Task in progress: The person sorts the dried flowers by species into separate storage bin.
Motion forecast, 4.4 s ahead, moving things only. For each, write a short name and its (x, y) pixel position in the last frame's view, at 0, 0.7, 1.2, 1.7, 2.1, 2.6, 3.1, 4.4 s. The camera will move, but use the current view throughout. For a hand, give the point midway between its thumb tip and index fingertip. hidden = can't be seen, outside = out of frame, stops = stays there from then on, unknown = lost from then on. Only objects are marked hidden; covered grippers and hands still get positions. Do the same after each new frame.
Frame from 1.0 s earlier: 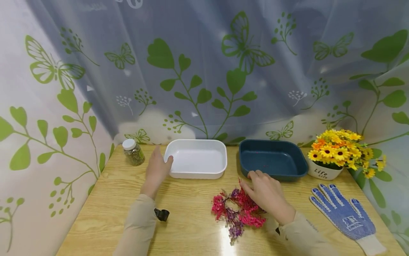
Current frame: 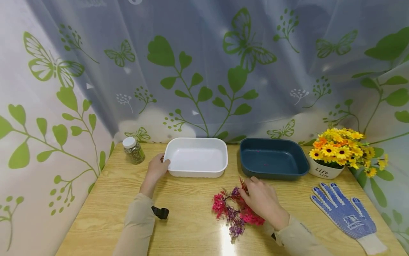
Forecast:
pink dried flower bunch: (248, 213) (254, 212) (251, 199) (252, 188) (250, 179) (246, 172) (234, 161) (194, 153)
right hand: (240, 185) (245, 188) (246, 177) (248, 169) (251, 159) (247, 152) (236, 148) (198, 140)

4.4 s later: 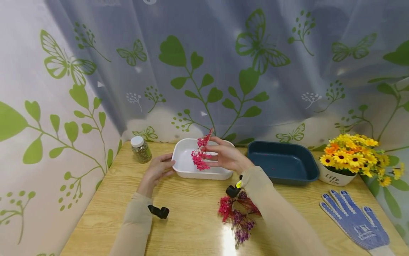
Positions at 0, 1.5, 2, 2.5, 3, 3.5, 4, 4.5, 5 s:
pink dried flower bunch: (201, 154) (186, 160) stops
purple dried flower bunch: (270, 210) (270, 210) (270, 210) (270, 210) (270, 210) (270, 210) (270, 210) (271, 216) (271, 221)
right hand: (206, 141) (191, 156) (201, 142) (218, 136) (227, 151) (236, 166) (239, 183) (242, 196) (247, 199)

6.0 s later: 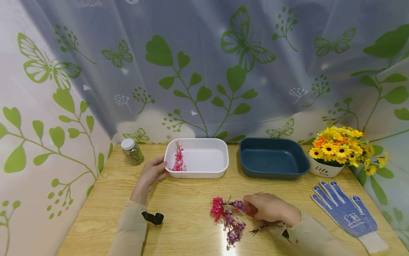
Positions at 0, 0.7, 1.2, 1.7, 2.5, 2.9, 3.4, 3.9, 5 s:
pink dried flower bunch: (251, 209) (256, 209) (255, 204) (253, 204) (253, 193) (256, 189) (255, 185) (249, 179) (228, 163)
purple dried flower bunch: (270, 225) (273, 222) (267, 221) (250, 217) (242, 197) stops
right hand: (251, 211) (254, 214) (248, 205) (239, 199) (239, 189) (244, 174) (244, 163) (243, 162) (224, 147)

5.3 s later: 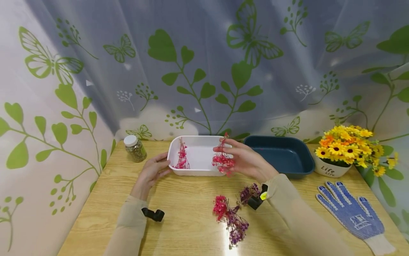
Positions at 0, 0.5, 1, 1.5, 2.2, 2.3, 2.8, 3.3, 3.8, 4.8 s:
pink dried flower bunch: (223, 159) (209, 151) (202, 153) (195, 159) stops
right hand: (220, 143) (209, 138) (203, 140) (195, 147) (201, 146) (203, 144) (216, 139) (209, 162) (203, 186) (216, 209)

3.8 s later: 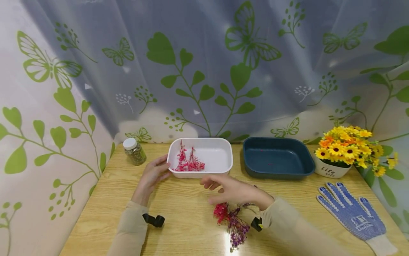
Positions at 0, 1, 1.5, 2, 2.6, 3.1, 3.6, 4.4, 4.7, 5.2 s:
pink dried flower bunch: (221, 211) (221, 211) (223, 206) (227, 201) (232, 208) (234, 204) (243, 196) (234, 178) (232, 171) (226, 163)
purple dried flower bunch: (237, 231) (237, 231) (231, 232) (210, 214) (219, 215) (226, 228) (230, 231) stops
right hand: (204, 189) (217, 211) (221, 204) (225, 199) (228, 204) (230, 205) (228, 184) (231, 162) (230, 160) (226, 151)

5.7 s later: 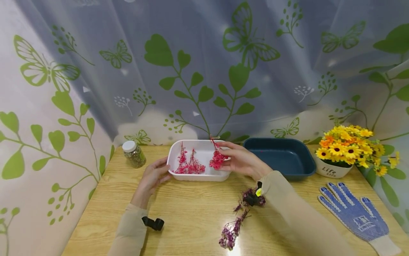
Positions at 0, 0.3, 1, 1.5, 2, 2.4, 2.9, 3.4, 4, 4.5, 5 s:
pink dried flower bunch: (217, 158) (213, 158) (210, 162) stops
dark teal storage bin: (279, 158) (279, 158) (279, 158) (279, 158) (279, 158) (279, 158) (279, 158) (277, 159) (272, 159) (268, 159) (266, 159)
left hand: (172, 159) (172, 159) (171, 160) (171, 160) (171, 160) (171, 160) (169, 160) (169, 160) (166, 160) (171, 149) (239, 179)
right hand: (216, 146) (211, 147) (209, 151) (209, 153) (211, 149) (225, 140) (263, 142) (286, 153) (284, 156) (280, 155) (287, 152)

